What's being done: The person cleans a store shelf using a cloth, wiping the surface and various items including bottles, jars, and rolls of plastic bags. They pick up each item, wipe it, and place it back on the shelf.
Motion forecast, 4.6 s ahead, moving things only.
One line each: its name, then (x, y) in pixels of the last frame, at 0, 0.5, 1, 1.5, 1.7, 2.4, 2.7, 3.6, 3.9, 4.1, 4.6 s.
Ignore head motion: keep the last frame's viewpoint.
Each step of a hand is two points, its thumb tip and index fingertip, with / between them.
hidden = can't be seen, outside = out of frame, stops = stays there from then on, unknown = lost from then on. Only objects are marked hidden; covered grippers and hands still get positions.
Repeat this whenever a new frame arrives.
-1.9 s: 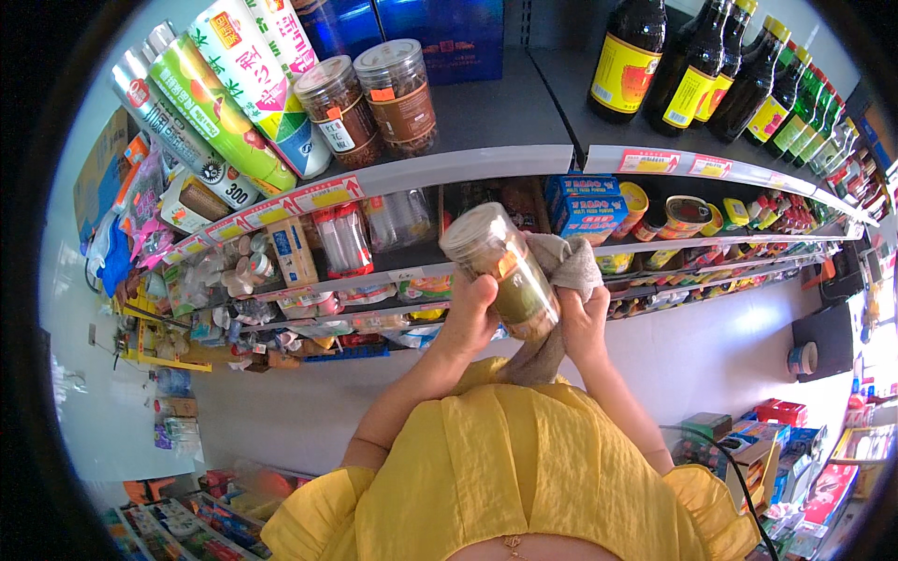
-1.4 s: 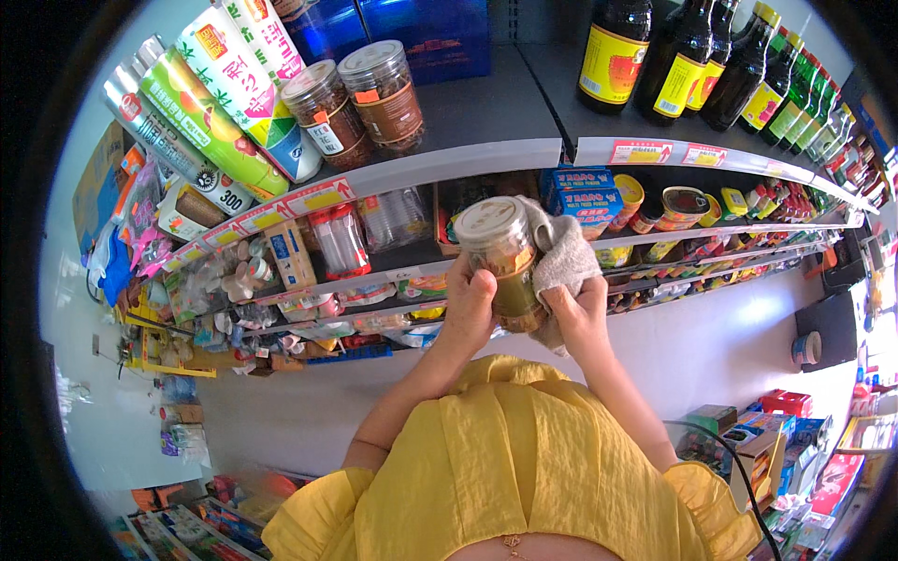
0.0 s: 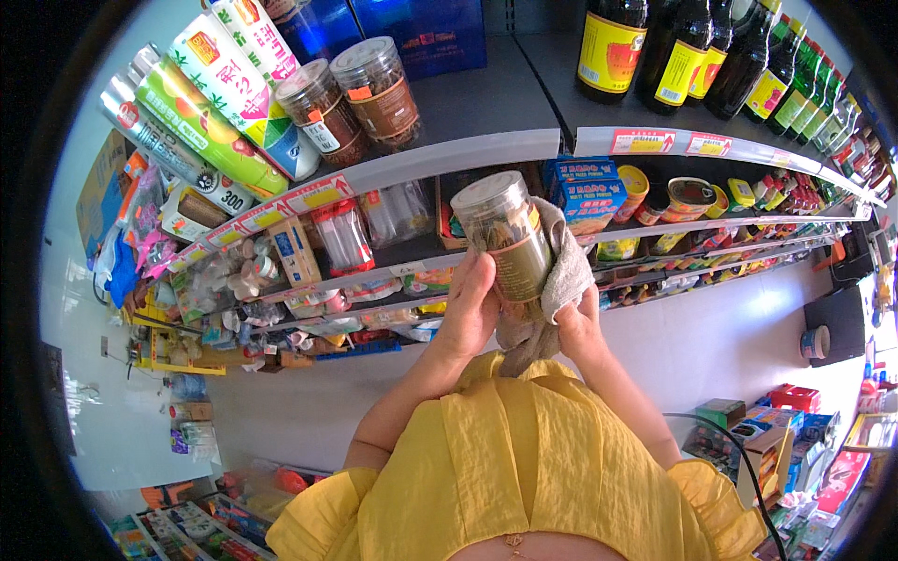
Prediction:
clear spice jar with green label: (508, 243) (494, 252) (477, 229) (486, 251) (486, 252) (484, 255) (449, 265) (456, 247) (489, 236) (487, 244) (423, 260)
grey cleaning cloth: (558, 285) (576, 292) (513, 324) (585, 274) (526, 254) (567, 268) (524, 305) (518, 274) (532, 279) (532, 285) (554, 121)
left hand: (479, 257)/(503, 222) (454, 247)/(489, 218) (475, 271)/(465, 226) (510, 292)/(483, 224) (506, 275)/(474, 229) (467, 281)/(462, 233) (436, 296)/(440, 252) (499, 266)/(441, 239) (506, 280)/(481, 229) (509, 287)/(492, 240) (437, 297)/(426, 252)
right hand: (552, 298)/(555, 243) (540, 328)/(544, 293) (483, 344)/(471, 302) (528, 293)/(537, 229) (513, 307)/(501, 250) (509, 298)/(537, 232) (489, 318)/(495, 283) (503, 290)/(511, 253) (526, 264)/(518, 227) (538, 254)/(522, 230) (550, 108)/(541, 95)

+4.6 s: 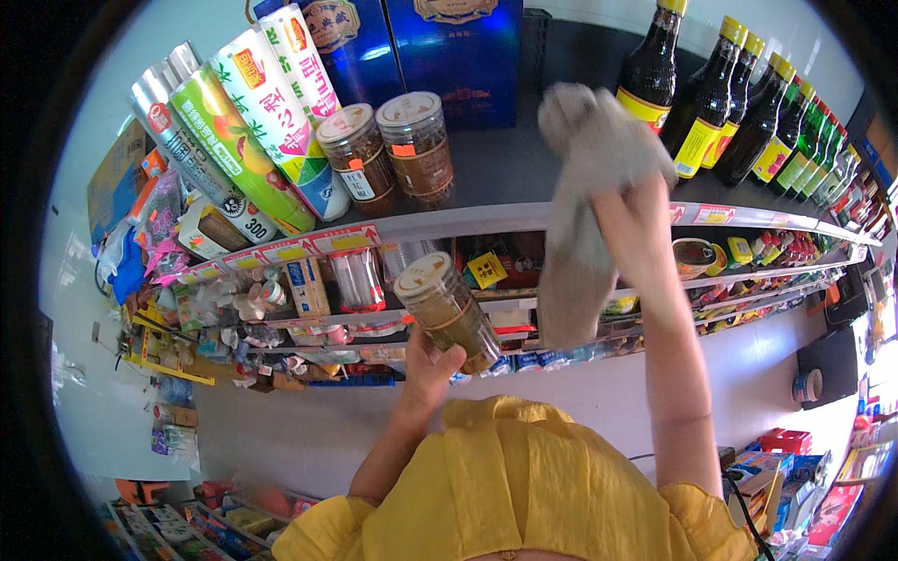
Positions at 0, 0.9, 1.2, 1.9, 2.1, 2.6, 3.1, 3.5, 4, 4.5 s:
clear spice jar with green label: (448, 313) (440, 322) (448, 331) (427, 330) (432, 331) (422, 326) (400, 332) (397, 332) (385, 341) (415, 330)
grey cleaning cloth: (589, 196) (533, 191) (533, 191) (583, 164) (536, 173) (529, 86) (500, 110) outside (481, 90) (519, 83)
left hand: (460, 350)/(448, 304) (454, 349)/(447, 314) (461, 356)/(454, 318) (445, 360)/(436, 324) (449, 362)/(440, 322) (439, 357)/(432, 317) (418, 357)/(406, 325) (410, 359)/(401, 326) (404, 363)/(392, 333) (429, 360)/(420, 323)
right hand: (588, 184)/(579, 169) (490, 156)/(478, 148) (499, 162)/(486, 150) (551, 128)/(528, 109) (507, 167)/(511, 155) (515, 42)/(506, 36) (502, 121)/(474, 110) outside (477, 74)/(469, 56) (515, 51)/(509, 35)

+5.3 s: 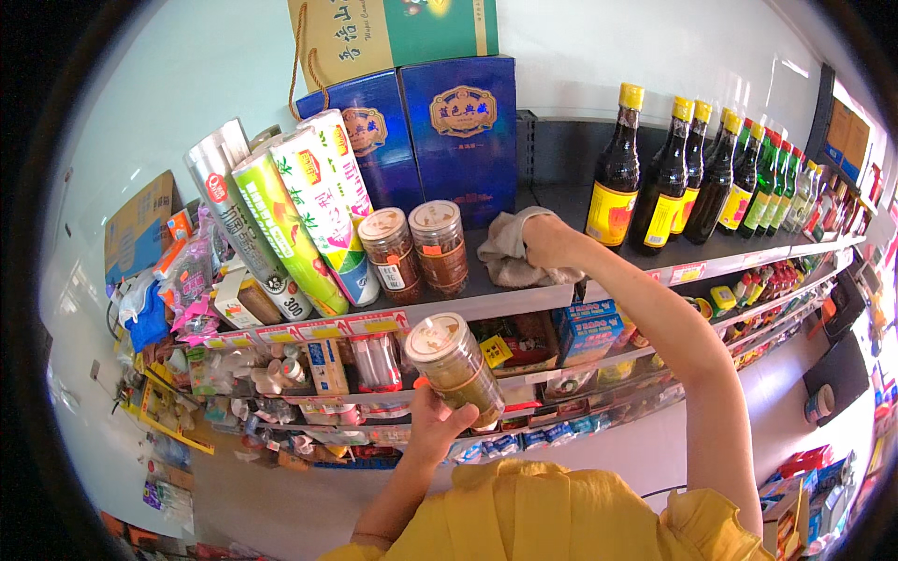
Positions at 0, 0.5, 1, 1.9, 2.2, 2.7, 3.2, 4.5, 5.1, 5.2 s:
clear spice jar with green label: (455, 370) (445, 378) (451, 368) (544, 220) (557, 225) stops
clear spice jar with brown label: (441, 248) (441, 248) (441, 248) (441, 248) (441, 248) (441, 248) (441, 248) (471, 246) (501, 336) (504, 340)
grey cleaning cloth: (518, 251) (529, 158) (536, 236) (590, 399) (578, 401) (571, 407) (575, 412) (558, 394) (548, 374) (551, 379)
left hand: (472, 410)/(456, 364) (458, 415)/(442, 374) (467, 406)/(453, 362) (567, 250)/(529, 215) (544, 273)/(521, 226) (554, 229)/(557, 179) (565, 221)/(555, 187) (487, 261)/(482, 193) (529, 360)/(504, 283) (533, 368)/(496, 279)
right hand: (524, 254)/(517, 242) (511, 150)/(513, 124) (534, 237)/(531, 231) (602, 394)/(584, 377) (591, 397)/(572, 383) (588, 405)/(573, 396) (591, 410)/(576, 402) (574, 393)/(558, 379) (531, 403)/(528, 335) (534, 405)/(529, 337)

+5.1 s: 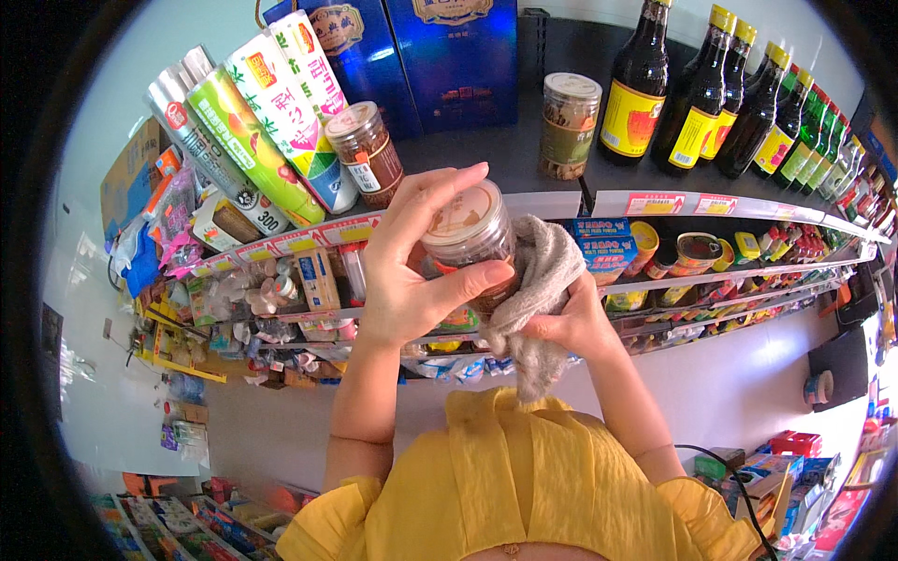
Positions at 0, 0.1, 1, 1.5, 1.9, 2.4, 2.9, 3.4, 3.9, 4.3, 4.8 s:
clear spice jar with brown label: (471, 244) (476, 250) (464, 280) (503, 312) (503, 316) (507, 324) (506, 324) (479, 286) (473, 268) (485, 277) (492, 303)
grey cleaning cloth: (540, 296) (544, 302) (538, 346) (556, 306) (563, 302) (555, 302) (572, 293) (560, 358) (499, 349) (547, 336) (544, 341)
left hand: (509, 277)/(481, 178) (513, 288)/(473, 173) (484, 323)/(466, 267) (521, 355)/(507, 288) (514, 365)/(496, 297) (530, 353)/(518, 295) (528, 334)/(515, 301) (483, 291)/(487, 264) (431, 269)/(478, 261) (492, 297)/(494, 259) (536, 326)/(485, 267)
right hand: (517, 329)/(520, 248) (519, 333)/(523, 250) (513, 383)/(520, 330) (537, 320)/(537, 275) (551, 306)/(547, 269) (540, 282)/(535, 260) (571, 287)/(570, 264) (530, 374)/(538, 327) (507, 385)/(492, 366) (541, 316)/(533, 291) (541, 308)/(532, 297)

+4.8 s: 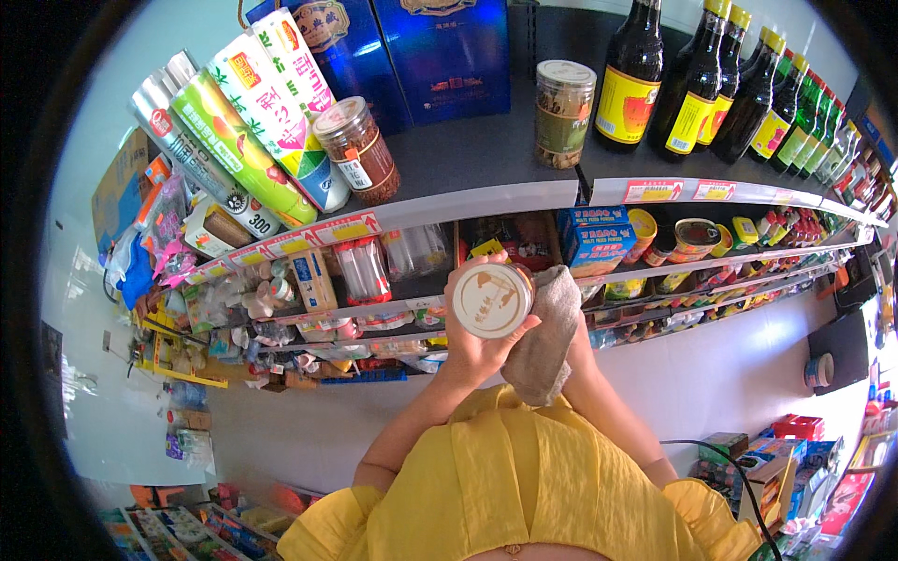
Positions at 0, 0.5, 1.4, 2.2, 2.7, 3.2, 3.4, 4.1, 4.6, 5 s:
clear spice jar with brown label: (492, 297) (391, 303) (364, 225) (508, 94) (519, 91) stops
red peppercorn jar with white sticker: (358, 150) (358, 150) (358, 150) (358, 150) (358, 150) (362, 143) (377, 139) (445, 250) (432, 235) (438, 242)
grey cleaning cloth: (546, 334) (487, 151) (482, 187) (560, 315) (531, 318) (515, 253) (524, 210) (487, 224) (494, 277) (502, 287)
left hand: (538, 319)/(484, 261) (424, 316)/(377, 286) (424, 246)/(359, 190) (529, 105)/(492, 77) (386, 126)/(343, 84) (397, 159)/(311, 145) (403, 160)/(337, 143) (476, 251)/(441, 198) (452, 260)/(414, 209) (409, 296)/(414, 213)
right hand: (542, 300)/(533, 289) (475, 156)/(479, 133) (472, 168)/(463, 161) (570, 314)/(554, 301) (542, 313)/(521, 298) (529, 251)/(506, 228) (538, 197)/(524, 174) (462, 178)/(453, 151) (447, 242)/(465, 193) (463, 283)/(473, 230)

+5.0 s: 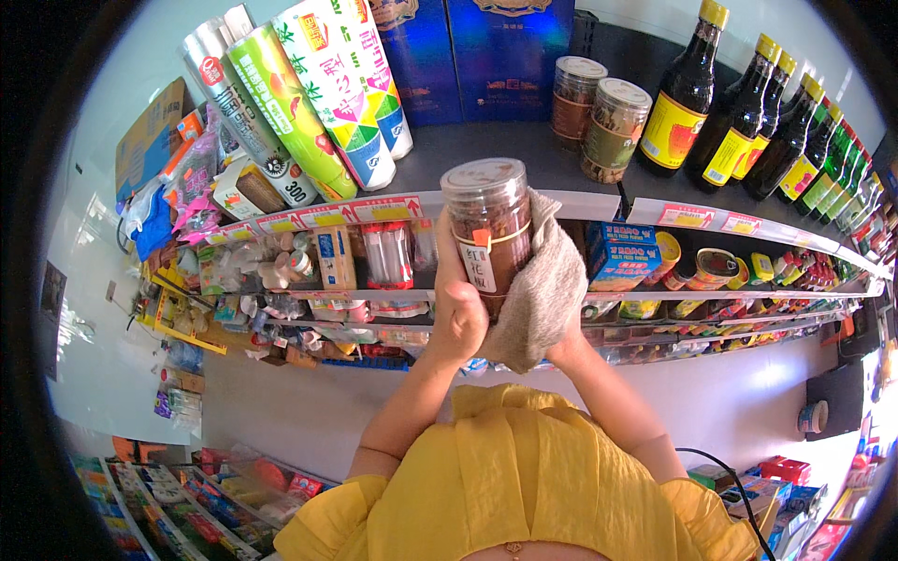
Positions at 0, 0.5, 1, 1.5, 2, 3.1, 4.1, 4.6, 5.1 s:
red peppercorn jar with white sticker: (490, 233) (509, 246) (498, 235) (509, 230) (516, 269) (502, 249) (515, 300) (506, 292) (521, 293)
grey cleaning cloth: (540, 288) (558, 266) (537, 303) (544, 301) (566, 312) (546, 304) (569, 324) (552, 328) (562, 317)
left hand: (460, 281)/(466, 202) (501, 277)/(489, 215) (497, 257)/(478, 209) (502, 258)/(477, 210) (507, 282)/(518, 239) (506, 275)/(485, 232) (485, 335)/(508, 272) (467, 311)/(511, 265) (499, 326)/(513, 264)
right hand: (502, 278)/(520, 228) (520, 265)/(543, 209) (501, 315)/(521, 264) (506, 256)/(526, 213) (539, 255)/(538, 250) (515, 317)/(538, 261) (556, 282)/(549, 249) (547, 314)/(547, 282) (550, 302)/(557, 265)

